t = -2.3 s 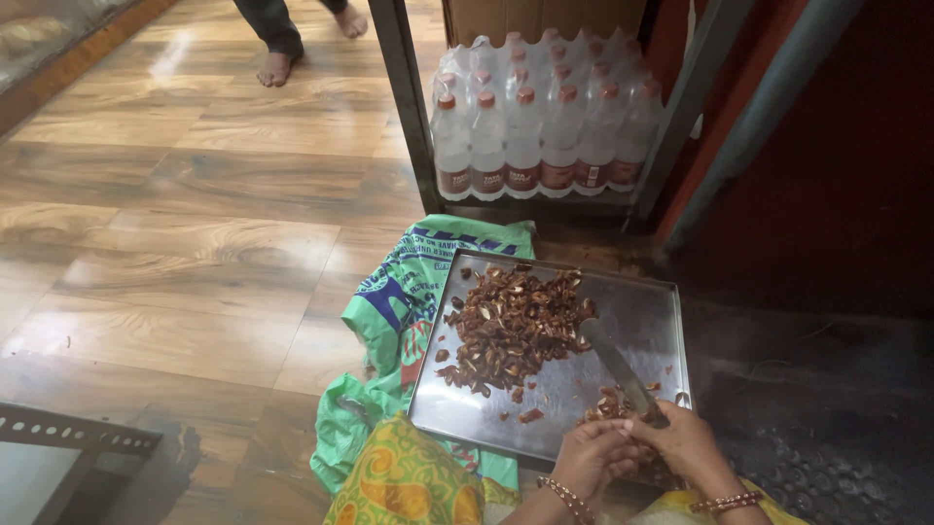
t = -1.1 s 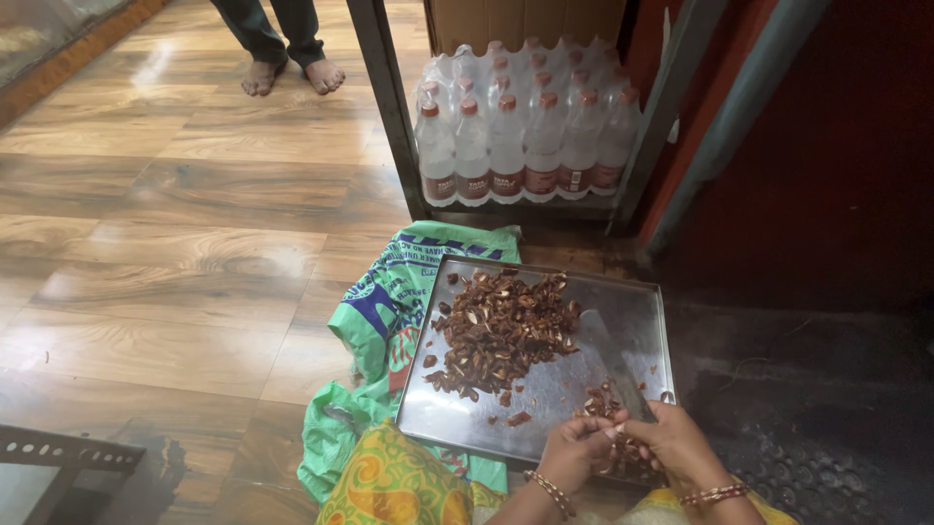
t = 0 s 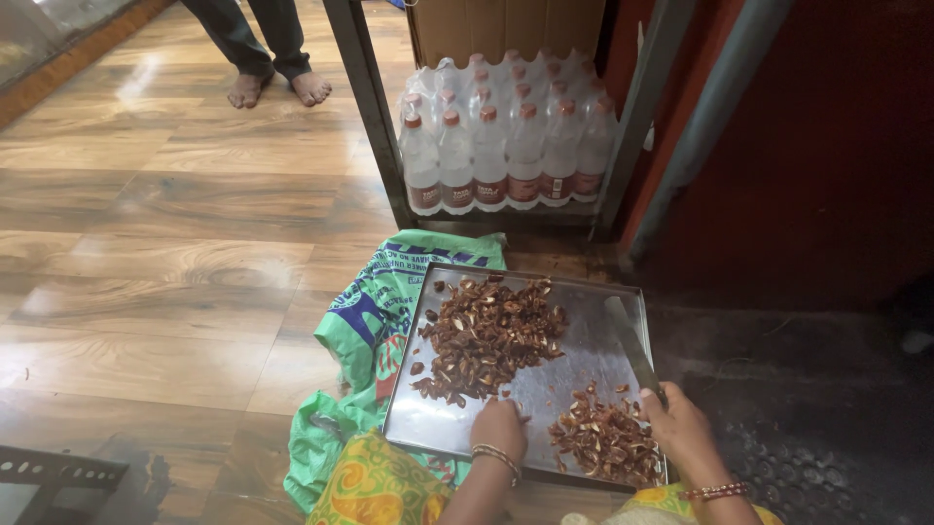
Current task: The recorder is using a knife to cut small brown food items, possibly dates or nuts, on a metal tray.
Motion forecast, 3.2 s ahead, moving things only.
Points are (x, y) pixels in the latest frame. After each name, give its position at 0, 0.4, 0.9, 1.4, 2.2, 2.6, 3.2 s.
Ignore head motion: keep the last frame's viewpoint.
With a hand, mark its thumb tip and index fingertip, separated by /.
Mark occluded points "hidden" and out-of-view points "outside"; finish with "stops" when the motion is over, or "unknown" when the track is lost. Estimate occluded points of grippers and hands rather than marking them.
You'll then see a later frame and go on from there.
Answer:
long-bladed knife: (635, 351) (582, 370) (586, 371) (581, 371) (574, 377) stops
small brown date piece: (553, 416) (576, 412) stops
left hand: (526, 421)/(517, 418) (569, 410)/(579, 415) (570, 416)/(579, 421) (568, 418)/(577, 423) (567, 421)/(576, 418) stops
right hand: (640, 396)/(648, 395) (579, 431)/(580, 411) (572, 431)/(579, 406) (571, 432)/(578, 408) (566, 425)/(570, 424) (565, 424)/(567, 427) (569, 423)/(582, 417)

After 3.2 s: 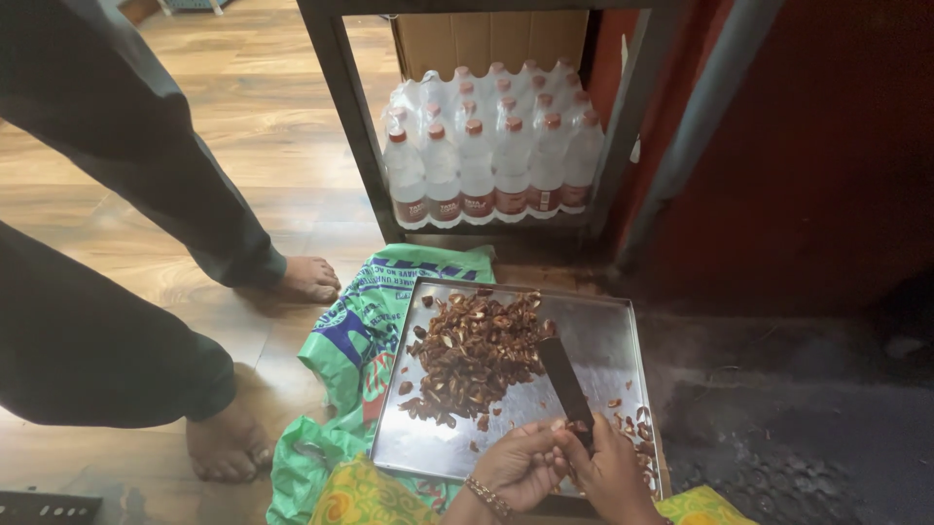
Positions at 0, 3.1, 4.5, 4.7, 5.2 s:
long-bladed knife: (568, 392) (630, 378) (588, 387) (583, 397) (573, 410)
small brown date piece: hidden hidden (574, 436) (580, 445) (581, 454)
left hand: (557, 427)/(568, 427) (580, 468)/(581, 444) (555, 431)/(555, 425) (566, 440)/(574, 438) (571, 449)/(578, 449)
right hand: (561, 435)/(574, 429) (628, 434)/(647, 418) (583, 445)/(588, 426) (580, 455)/(579, 419) (574, 463)/(576, 429)

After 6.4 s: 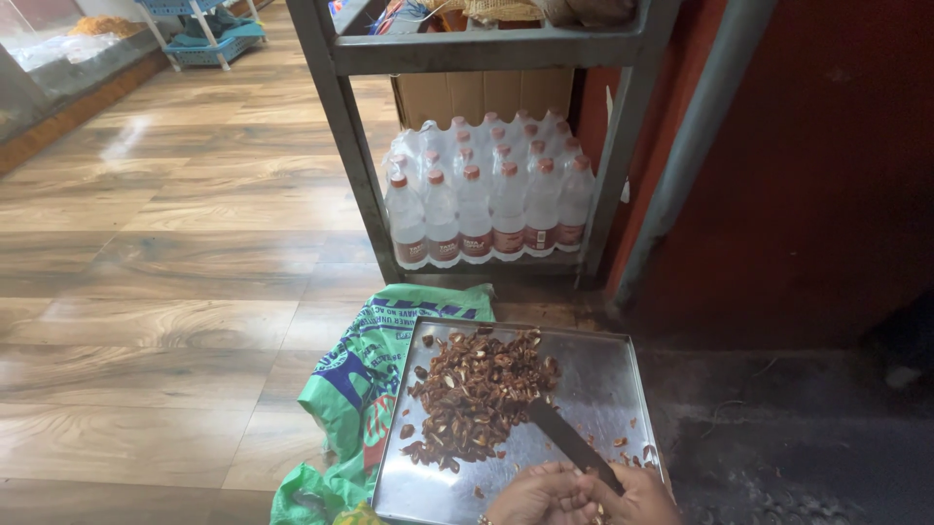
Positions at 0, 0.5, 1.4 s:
long-bladed knife: (576, 448) (577, 417) (638, 392)
left hand: (581, 479)/(587, 473) (581, 465)/(586, 461) (496, 473)/(492, 464)
right hand: (579, 486)/(586, 485) (590, 454)/(574, 463) (628, 457)/(641, 442)

